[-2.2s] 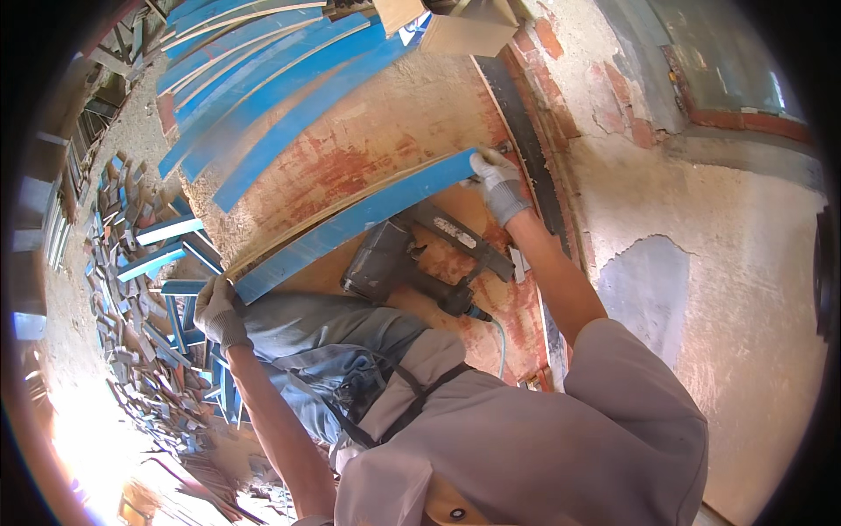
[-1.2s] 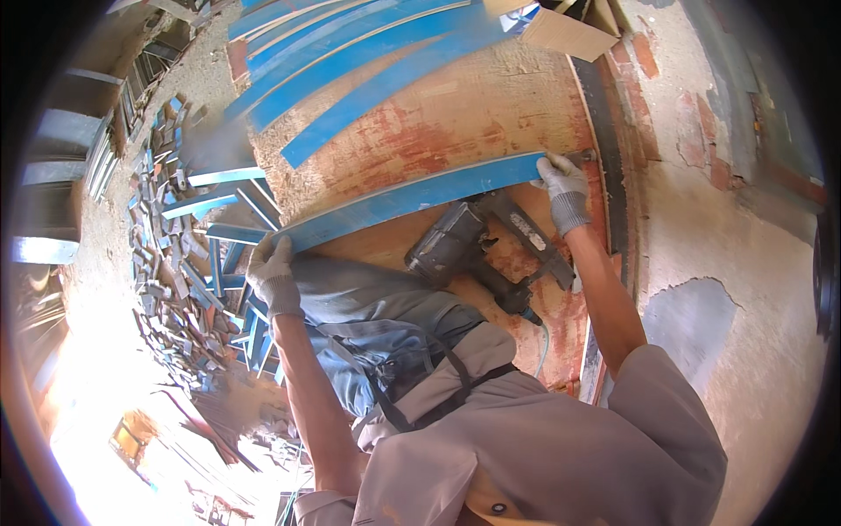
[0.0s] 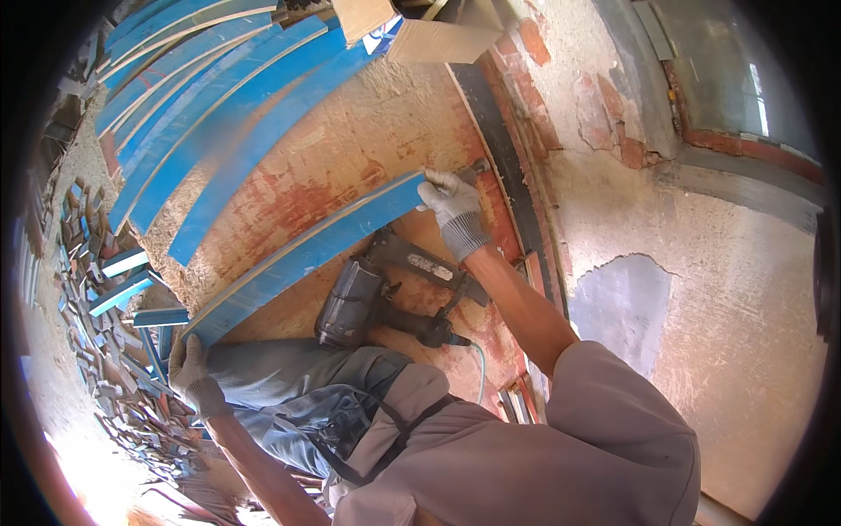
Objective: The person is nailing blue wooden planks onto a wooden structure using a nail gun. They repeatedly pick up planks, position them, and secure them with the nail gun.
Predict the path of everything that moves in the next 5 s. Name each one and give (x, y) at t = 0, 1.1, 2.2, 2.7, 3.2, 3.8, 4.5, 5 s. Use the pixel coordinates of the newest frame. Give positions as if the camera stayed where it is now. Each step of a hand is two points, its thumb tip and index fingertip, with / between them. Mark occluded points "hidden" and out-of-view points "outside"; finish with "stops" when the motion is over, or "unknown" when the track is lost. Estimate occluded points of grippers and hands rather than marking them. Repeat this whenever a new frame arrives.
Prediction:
dark gray pneumatic nail gun: (374, 297) (374, 297) (374, 297) (365, 298) (506, 210) (494, 198) (453, 220) (431, 226)
pair of blue wooden planks: (302, 254) (310, 250) (323, 243) (323, 241) (321, 245) (320, 246) (302, 259) (294, 265)
left hand: (189, 337)/(183, 329) (326, 267)/(295, 236) (315, 237)/(305, 236) stops
right hand: (421, 184)/(420, 174) (414, 178)/(420, 179) (416, 179)/(423, 175) (379, 331)/(412, 273) (497, 259)/(512, 276) (490, 247)/(500, 260) (454, 273)/(464, 282) (433, 281)/(442, 290)

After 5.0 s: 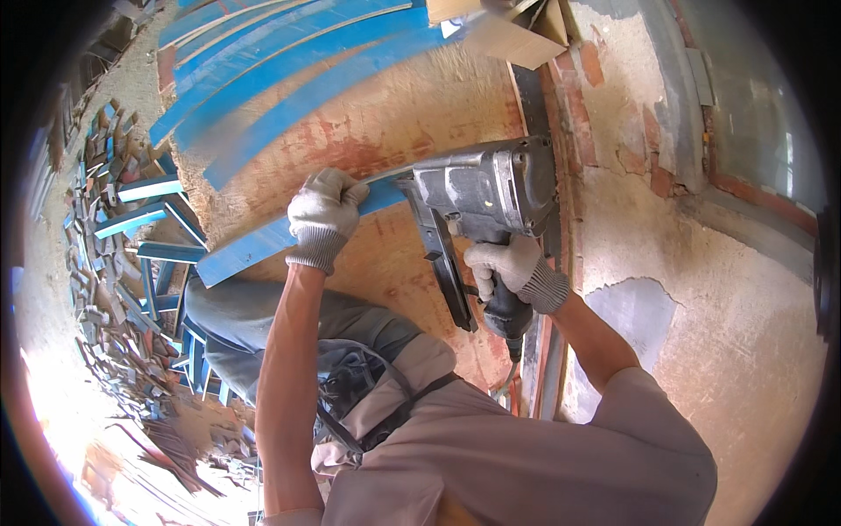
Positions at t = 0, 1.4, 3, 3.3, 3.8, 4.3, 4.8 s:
dark gray pneumatic nail gun: (478, 201) (477, 235) (420, 290) (370, 294) stops
pair of blue wooden planks: (335, 210) (390, 195) (380, 197) (178, 276) (143, 302) hidden hidden
pair of blue wooden planks: (302, 89) (302, 89) (302, 89) (302, 89) (302, 83) (300, 80) (300, 169)
left hand: (355, 188)/(348, 186) (285, 235)/(294, 238) (306, 254)/(282, 234) (143, 374)/(126, 371) (187, 296)/(170, 291) (225, 265)/(201, 259) (225, 259)/(192, 247)
right hand: (468, 253)/(475, 264) (459, 275)/(465, 295) (421, 323)/(422, 279) (392, 319)/(398, 269) (332, 93)/(335, 29) (332, 99)/(321, 35) (319, 185)/(314, 129)

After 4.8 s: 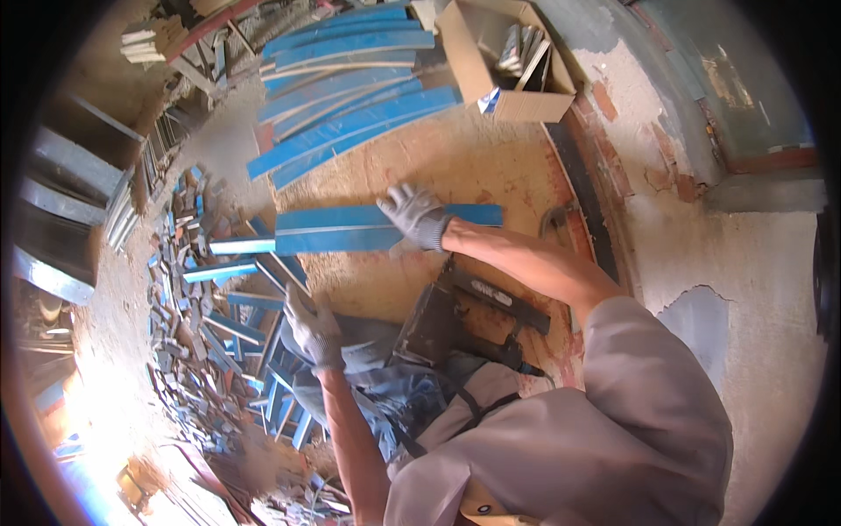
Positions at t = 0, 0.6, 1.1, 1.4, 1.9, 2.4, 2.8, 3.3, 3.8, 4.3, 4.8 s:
pair of blue wooden planks: (384, 227) (392, 225) (409, 245) (413, 249) (411, 258) (417, 251) (417, 252) (409, 261) (405, 266) stops
left hand: (321, 296)/(292, 284) (297, 251)/(284, 235) (302, 276)/(291, 267) (298, 280)/(288, 272) (295, 282)/(290, 276) (288, 280)/(284, 278) (288, 280)/(287, 277) (294, 290)/(285, 282) (288, 295)/(283, 287) stops
right hand: (401, 241)/(393, 194) (485, 218)/(507, 172) (509, 230)/(517, 202) (523, 227)/(524, 215) (512, 223)/(513, 225) (537, 215)/(537, 205) (529, 223)/(530, 210) (518, 226)/(518, 222) stops

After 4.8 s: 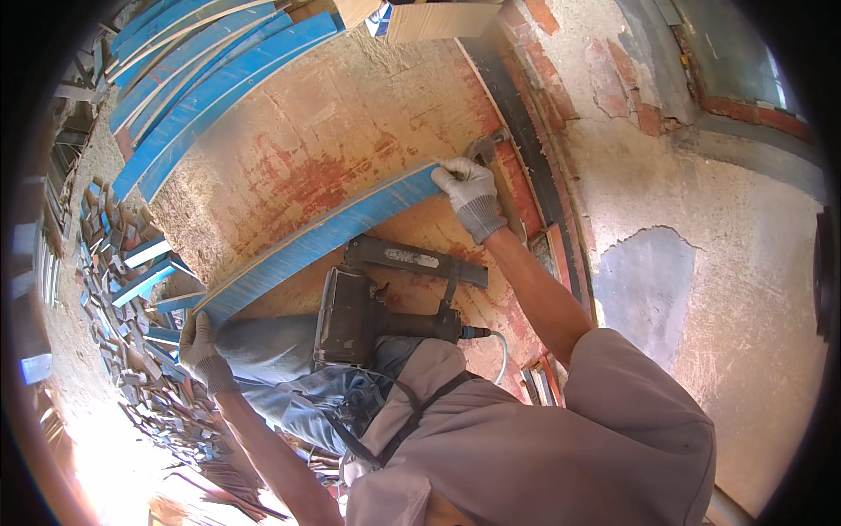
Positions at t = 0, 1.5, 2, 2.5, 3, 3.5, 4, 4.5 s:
dark gray pneumatic nail gun: (365, 313) (365, 313) (365, 313) (365, 313) (365, 313) (365, 313) (461, 275) (516, 192)
left hand: (199, 315)/(193, 308) (305, 272)/(287, 237) (303, 272)/(287, 239) (307, 276)/(288, 241) (321, 233)/(314, 227) (318, 234)/(313, 230) stops
right hand: (433, 171)/(432, 163) (434, 166)/(437, 168) (434, 168)/(436, 165) (433, 167)/(435, 168) (431, 167)/(434, 172) (414, 292)/(416, 241) (455, 315)/(455, 273) (507, 247)/(514, 256)

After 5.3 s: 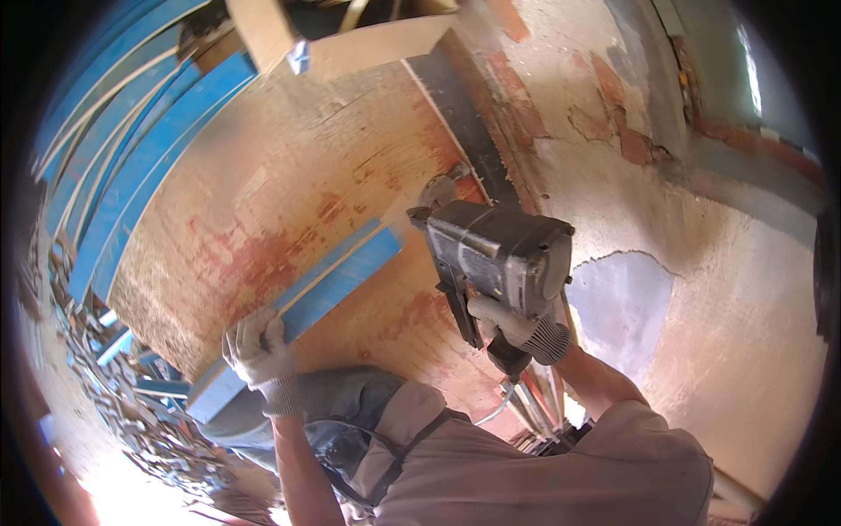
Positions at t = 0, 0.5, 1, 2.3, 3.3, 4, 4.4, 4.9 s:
dark gray pneumatic nail gun: (497, 260) (470, 271) (487, 290) (453, 287) (409, 301) (432, 297) (424, 300) (431, 304)
pair of blue wooden planks: (296, 309) (298, 308) (292, 308) (287, 316) (280, 308) (332, 265) stops
left hand: (272, 320)/(272, 318) (266, 326)/(267, 316) (273, 325)/(270, 319) (275, 314)/(273, 314) (184, 388)/(190, 400) (236, 345)/(244, 344) stops
right hand: (469, 305)/(477, 318) (457, 322)/(459, 322) (463, 333)/(466, 332) (439, 332)/(450, 346) (406, 343)/(417, 355) (423, 341)/(437, 354) (414, 345)/(428, 357) (414, 351)/(427, 362)

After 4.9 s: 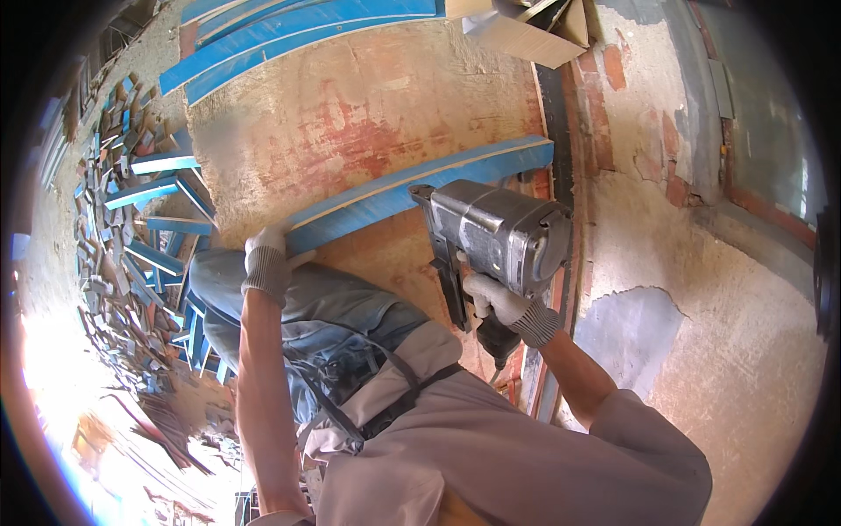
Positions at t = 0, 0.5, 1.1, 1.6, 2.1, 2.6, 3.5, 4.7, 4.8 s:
dark gray pneumatic nail gun: (493, 242) (458, 246) (458, 251) (433, 251) (417, 258) (381, 249) stops
pair of blue wooden planks: (407, 188) (423, 177) (426, 174) (427, 175) (300, 193) (134, 263) hidden hidden hidden
pair of blue wooden planks: (289, 28) (289, 28) (289, 28) (289, 28) (289, 28) (273, 42) (289, 106) (355, 141) (354, 150)
left hand: (289, 216)/(293, 226) (318, 218)/(318, 227) (327, 224)/(325, 227) (328, 223)/(329, 222) (161, 268)/(168, 254) (163, 348)/(159, 339) (206, 248)/(196, 240) (217, 161)/(207, 164) (220, 158)/(213, 162)
right hand: (462, 278)/(467, 295) (435, 289)/(440, 272) (430, 293)/(438, 298) (413, 304)/(416, 286) (413, 293)/(437, 241) (402, 24)/outside (405, 139)/(407, 113) (473, 139)/(476, 146) (477, 148)/(480, 149)

